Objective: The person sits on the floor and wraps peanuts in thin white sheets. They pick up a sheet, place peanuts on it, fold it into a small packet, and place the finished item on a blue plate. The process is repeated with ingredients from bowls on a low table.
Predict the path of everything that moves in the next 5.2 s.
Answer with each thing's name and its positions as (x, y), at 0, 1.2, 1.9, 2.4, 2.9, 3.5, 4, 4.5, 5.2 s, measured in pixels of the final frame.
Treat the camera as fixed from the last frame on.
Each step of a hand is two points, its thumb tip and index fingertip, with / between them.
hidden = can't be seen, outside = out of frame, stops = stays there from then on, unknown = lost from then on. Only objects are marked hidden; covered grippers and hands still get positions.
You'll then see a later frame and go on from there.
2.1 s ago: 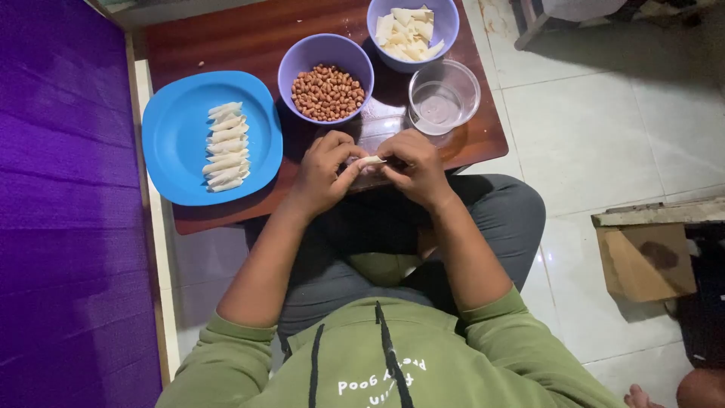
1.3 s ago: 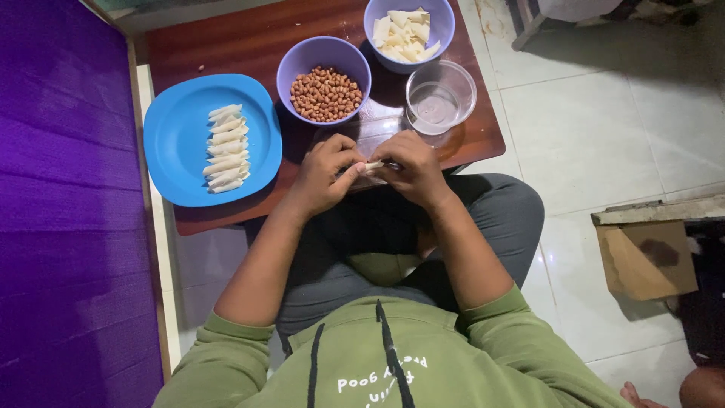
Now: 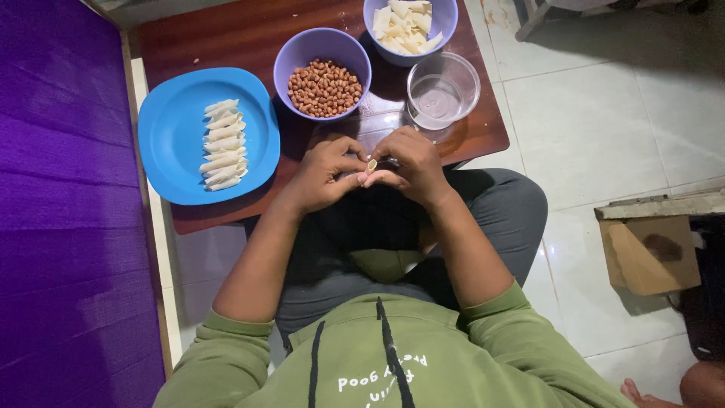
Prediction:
small rolled white wrapper: (372, 165) (387, 129) (391, 129) (388, 142) (390, 148) (396, 153) (398, 164) stops
left hand: (367, 177)/(369, 179) (388, 142)/(389, 144) (402, 137)/(396, 130) (393, 146)/(385, 138) (392, 144)/(386, 141) (400, 149)/(393, 146) (402, 158)/(395, 156) (406, 162)/(399, 158) (405, 163)/(401, 160)
right hand: (363, 181)/(374, 160) (417, 108)/(441, 112) (411, 155)/(417, 124) (396, 165)/(399, 136) (399, 170)/(397, 146) (400, 180)/(401, 155) (405, 163)/(405, 158) stops

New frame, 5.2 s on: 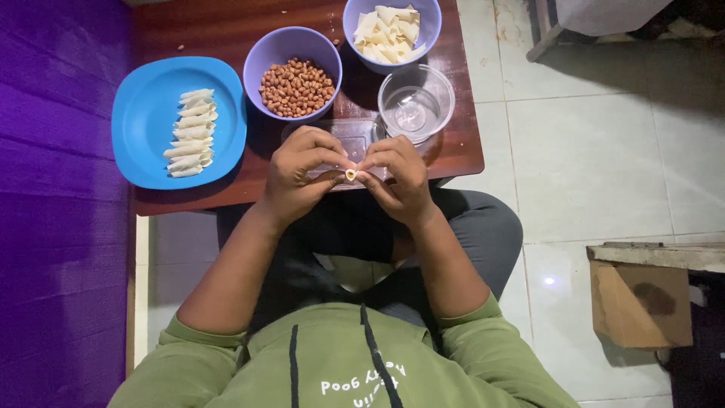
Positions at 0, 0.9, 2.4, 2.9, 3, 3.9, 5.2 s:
small rolled white wrapper: (350, 173) (362, 169) (355, 156) (357, 165) (357, 165) (354, 161) (351, 166)
left hand: (355, 171)/(351, 167) (362, 181)/(366, 174) (352, 164)/(354, 143) (352, 173)/(352, 162) (351, 173)/(352, 161) (351, 172)/(353, 156) (354, 170)/(348, 154)
right hand: (354, 170)/(358, 166) (360, 177)/(374, 156) (368, 163)/(374, 140) (360, 168)/(361, 153) (361, 167)/(361, 155) (358, 168)/(359, 152) (355, 170)/(357, 159)

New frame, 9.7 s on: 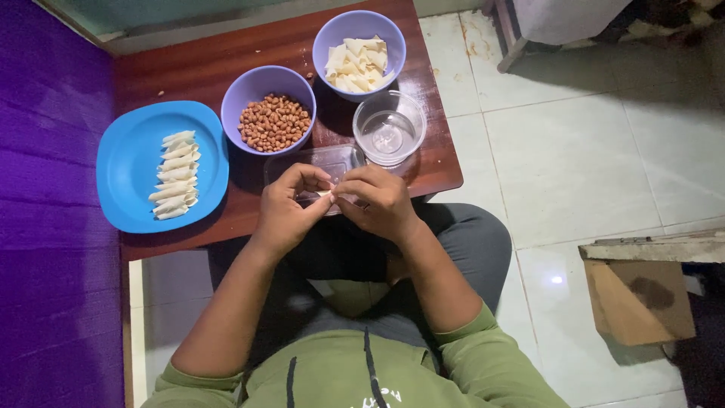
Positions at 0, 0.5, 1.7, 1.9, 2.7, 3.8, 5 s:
small rolled white wrapper: (330, 193) (329, 193) (309, 203) (298, 212) (192, 225) (142, 166) (150, 166)
left hand: (333, 199)/(328, 180) (333, 199)/(329, 176) (316, 209)/(310, 180) (303, 220)/(298, 188) (193, 232)/(181, 216) (130, 180)/(127, 167) (138, 179)/(142, 164)
right hand: (335, 193)/(334, 189) (334, 194)/(337, 191) (311, 206)/(308, 203) (300, 214)/(294, 210) (188, 226)/(183, 225) (148, 170)/(143, 168) (166, 168)/(157, 169)

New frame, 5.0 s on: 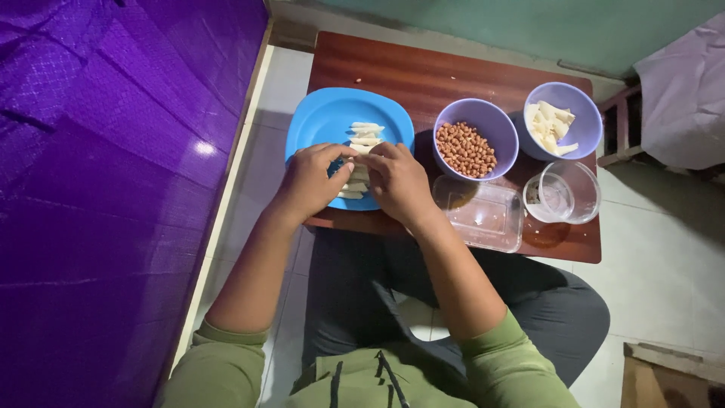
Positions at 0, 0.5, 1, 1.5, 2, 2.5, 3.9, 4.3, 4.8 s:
left hand: (346, 168)/(356, 157) (350, 172)/(357, 154) (347, 177)/(354, 154) (351, 180)/(357, 153) (353, 178)/(359, 159) (356, 179)/(361, 155) (450, 218)/(464, 200) (443, 178)/(457, 145) (431, 179)/(439, 141)
right hand: (373, 168)/(362, 165) (372, 166)/(362, 159) (369, 173)/(362, 161) (375, 175)/(371, 166) (367, 171)/(366, 160) (371, 179)/(371, 163) (503, 232)/(516, 200) (459, 189)/(469, 147) (450, 177)/(455, 138)

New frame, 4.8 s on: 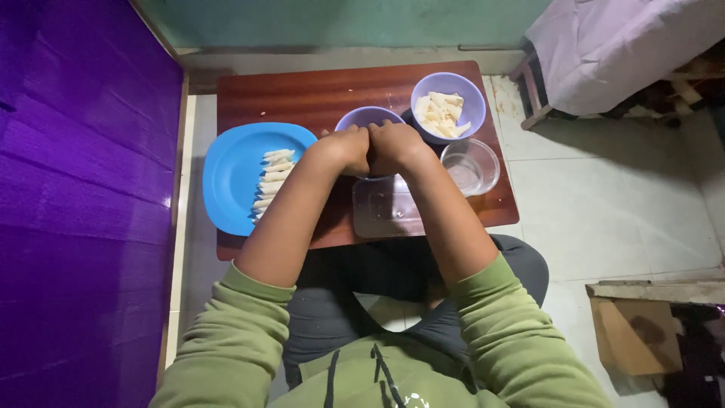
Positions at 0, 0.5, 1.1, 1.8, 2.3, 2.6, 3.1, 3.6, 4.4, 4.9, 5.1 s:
left hand: (358, 171)/(359, 137) (355, 161)/(356, 139) (356, 158)/(354, 143) (353, 143)/(356, 139) (357, 158)/(356, 142) (356, 159)/(357, 143) (358, 145)/(356, 133) (356, 158)/(355, 136) (358, 165)/(358, 154) stops
right hand: (376, 166)/(374, 132) (371, 159)/(371, 143) (375, 156)/(374, 145) (374, 151)/(369, 139) (367, 162)/(366, 136) (372, 156)/(367, 140) (366, 154)/(367, 141) (365, 157)/(364, 135) (376, 164)/(368, 153) (373, 165)/(372, 168) (373, 168)/(374, 167)

